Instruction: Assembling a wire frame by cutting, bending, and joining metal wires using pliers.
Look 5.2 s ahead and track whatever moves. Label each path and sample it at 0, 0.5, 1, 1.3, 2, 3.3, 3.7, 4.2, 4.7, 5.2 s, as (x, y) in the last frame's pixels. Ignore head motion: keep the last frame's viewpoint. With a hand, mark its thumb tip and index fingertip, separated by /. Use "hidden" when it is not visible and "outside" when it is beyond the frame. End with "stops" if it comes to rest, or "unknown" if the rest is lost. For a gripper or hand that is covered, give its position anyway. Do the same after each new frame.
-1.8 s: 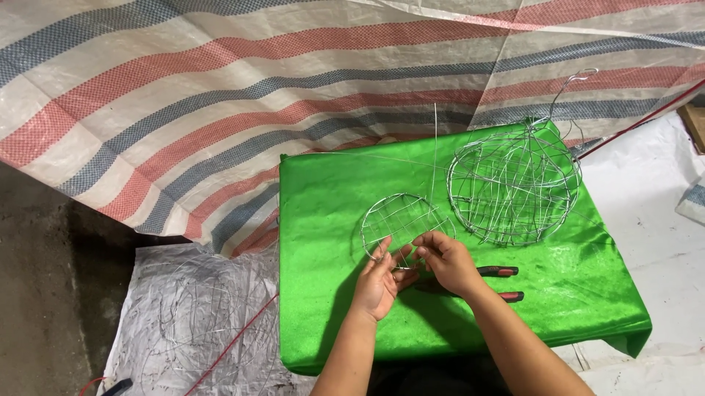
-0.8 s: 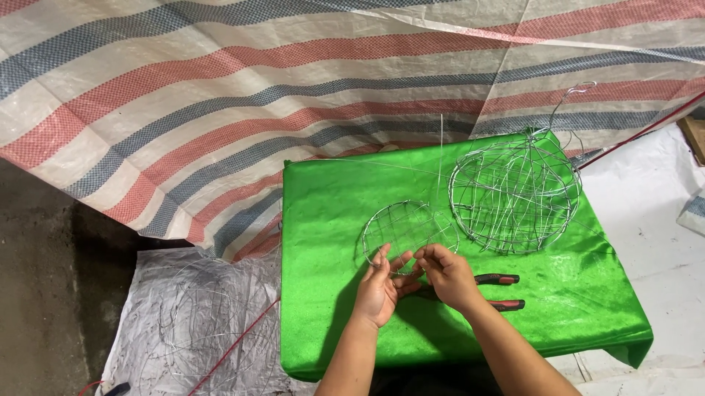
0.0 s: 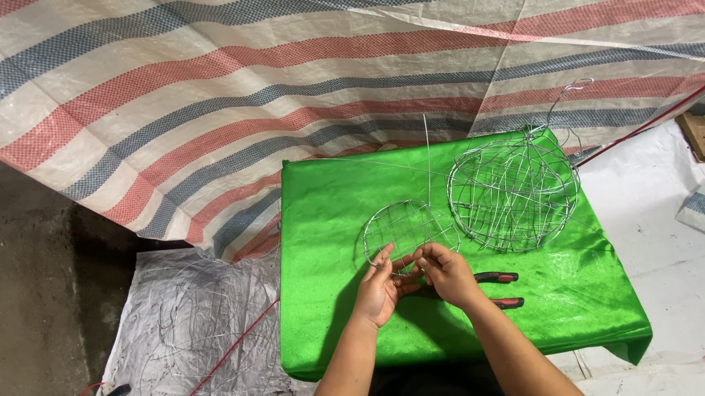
small round wire grid: (409, 238) (409, 238) (409, 239) (410, 238) (403, 225) (400, 234) (401, 235) (401, 234) (400, 230) (393, 232)
short piece of wire: (430, 181) (429, 182) (424, 183) (417, 184) (424, 197) (578, 256) (627, 224) (568, 256) (525, 280) (516, 271)
left hand: (387, 260)/(391, 245) (387, 260)/(391, 245) (389, 260)/(393, 245) (401, 267)/(394, 246) (396, 266)/(393, 248) (389, 265)/(387, 251) (389, 266)/(389, 252) (389, 266)/(390, 252) (384, 266)/(381, 250) (365, 285)/(362, 268)
right hand: (420, 260)/(414, 258) (420, 259)/(413, 257) (417, 260)/(412, 259) (416, 262)/(410, 257) (451, 268)/(443, 260) (568, 272)/(564, 270) (583, 273)/(582, 268) (573, 284)/(566, 271) (577, 285)/(572, 270) (575, 277)/(575, 264)

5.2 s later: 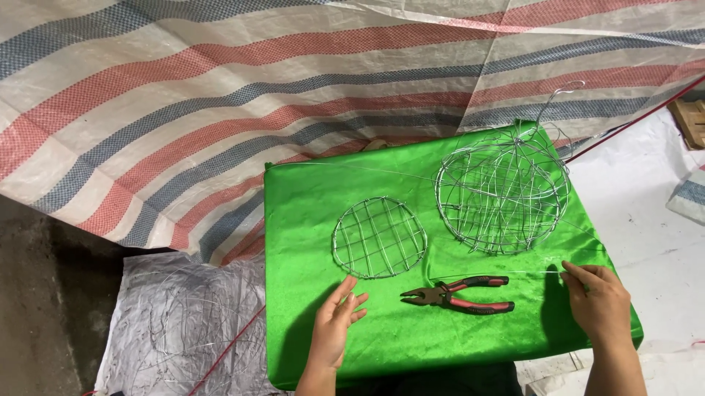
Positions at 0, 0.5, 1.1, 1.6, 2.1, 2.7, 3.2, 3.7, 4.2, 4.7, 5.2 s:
short piece of wire: (507, 274) (537, 250) (511, 279) (480, 256) (488, 302) (531, 291) stops
long thin wire: (412, 176) (412, 176) (412, 176) (412, 176) (412, 176) (412, 176) (418, 177) (437, 182) (456, 200) (384, 240) (359, 280)
left hand: (352, 296)/(350, 277) (377, 300)/(380, 284) (385, 264)/(396, 253) (351, 249)/(349, 230) (327, 260)/(326, 247) (344, 265)/(345, 254) (379, 257)/(379, 245) (415, 165)/(422, 170) (399, 170)/(410, 172) (265, 181)/(270, 166) (245, 264)/(240, 249)
right hand: (567, 277)/(566, 264) (619, 287)/(621, 274) (507, 278)/(549, 260) (471, 246)/(467, 227) (516, 277)/(512, 259) (578, 263)/(596, 241) (569, 226)/(566, 217) (542, 231)/(532, 225) (516, 227)/(518, 225) (550, 218)/(558, 208) (444, 270)/(427, 253)

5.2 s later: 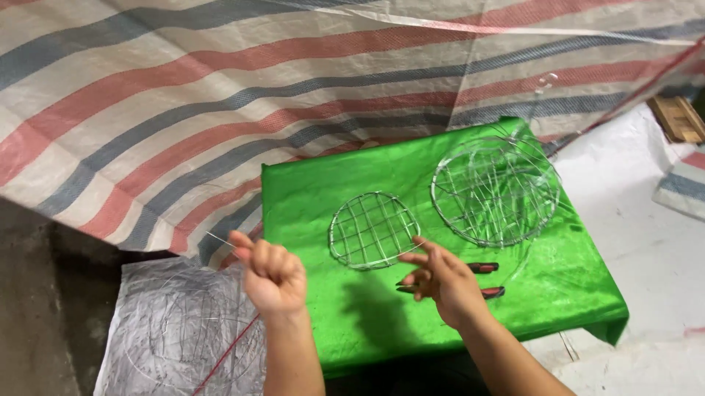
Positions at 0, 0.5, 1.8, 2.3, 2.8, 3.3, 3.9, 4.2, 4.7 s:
long thin wire: (352, 267) (394, 299) (378, 281) (382, 280) (381, 275) (379, 287) (295, 259) (328, 171) (313, 159)
left hand: (241, 251)/(236, 236) (237, 304)/(222, 292) (311, 224)/(296, 204) (329, 239)/(301, 222) (337, 246)/(301, 225) (263, 210)/(264, 199) (249, 193)/(263, 172) (286, 204)/(309, 184) (291, 223)/(288, 204)
right hand: (431, 252)/(416, 238) (423, 236)/(423, 217) (403, 176)/(396, 168) (389, 176)/(384, 165) (360, 193)/(348, 174) (387, 162)/(380, 151) (369, 151)/(356, 147) (351, 172)/(338, 167) (361, 150)/(363, 155)

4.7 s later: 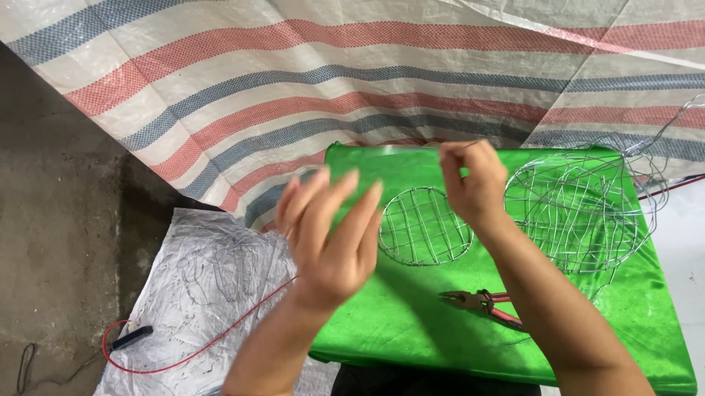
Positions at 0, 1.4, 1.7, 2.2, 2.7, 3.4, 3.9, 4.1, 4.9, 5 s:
long thin wire: (391, 147) (565, 365) (534, 363) (482, 215) (414, 309) (426, 165) (421, 165) (423, 169) (413, 150) (413, 141)
left hand: (383, 209)/(384, 190) (462, 205)/(457, 142) (462, 213)/(451, 171) (449, 190)/(431, 192) (442, 215)/(417, 210) (395, 173)/(389, 173) (379, 186)/(381, 167) (384, 190)/(385, 163) (354, 148)/(359, 145) (351, 143)/(355, 140)
right hand: (448, 149)/(449, 154) (474, 154)/(473, 151) (485, 173)/(482, 169) (461, 208)/(462, 199) (499, 215)/(486, 196) (460, 189)/(455, 183) (463, 189)/(460, 188) (465, 191)/(461, 190) (466, 180)/(464, 177) (470, 179)/(466, 175)

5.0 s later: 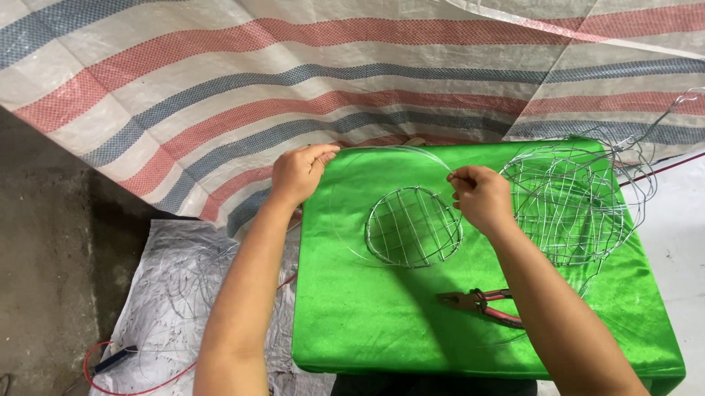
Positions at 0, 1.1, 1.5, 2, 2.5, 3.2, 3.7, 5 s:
long thin wire: (397, 147) (406, 106) (459, 93) (477, 103) (489, 134) (487, 181) (491, 169) (339, 153)
left hand: (333, 153)/(337, 149) (295, 165)/(301, 161) (346, 158)/(355, 160) (364, 138)/(382, 150) (395, 160)/(407, 161) (400, 201)/(414, 192) (381, 189)/(399, 179) (289, 178)/(300, 171)
right hand: (456, 183)/(452, 179) (477, 196)/(473, 191) (462, 208)/(459, 203) (440, 213)/(439, 209) (425, 216)/(422, 214) (418, 217)/(413, 215) (412, 221)/(412, 217) (384, 142)/(368, 144)

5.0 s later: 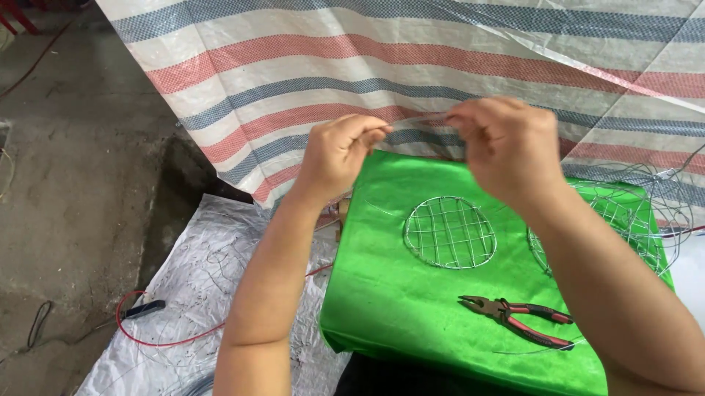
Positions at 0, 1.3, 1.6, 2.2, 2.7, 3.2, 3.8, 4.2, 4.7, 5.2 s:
long thin wire: (424, 118) (488, 104) (462, 138) (454, 176) (465, 169) (469, 169) (477, 187) (481, 206) (463, 191) (462, 188)
left hand: (381, 131)/(389, 129) (383, 203)/(392, 191) (374, 194)/(373, 182) (381, 182)/(382, 184) (380, 167)/(384, 170) (388, 163)/(389, 162) (414, 155)/(408, 152) (430, 182)/(425, 167) (433, 186)/(427, 163) (439, 185)/(420, 183)
right hand: (462, 115)/(448, 114) (562, 140)/(553, 143) (520, 202)/(511, 202) (483, 254)/(482, 231) (482, 248)/(482, 224) (472, 258)/(475, 233) (473, 282)/(480, 276) (494, 237)/(494, 226) (487, 206)/(486, 208) (486, 201)/(484, 197)

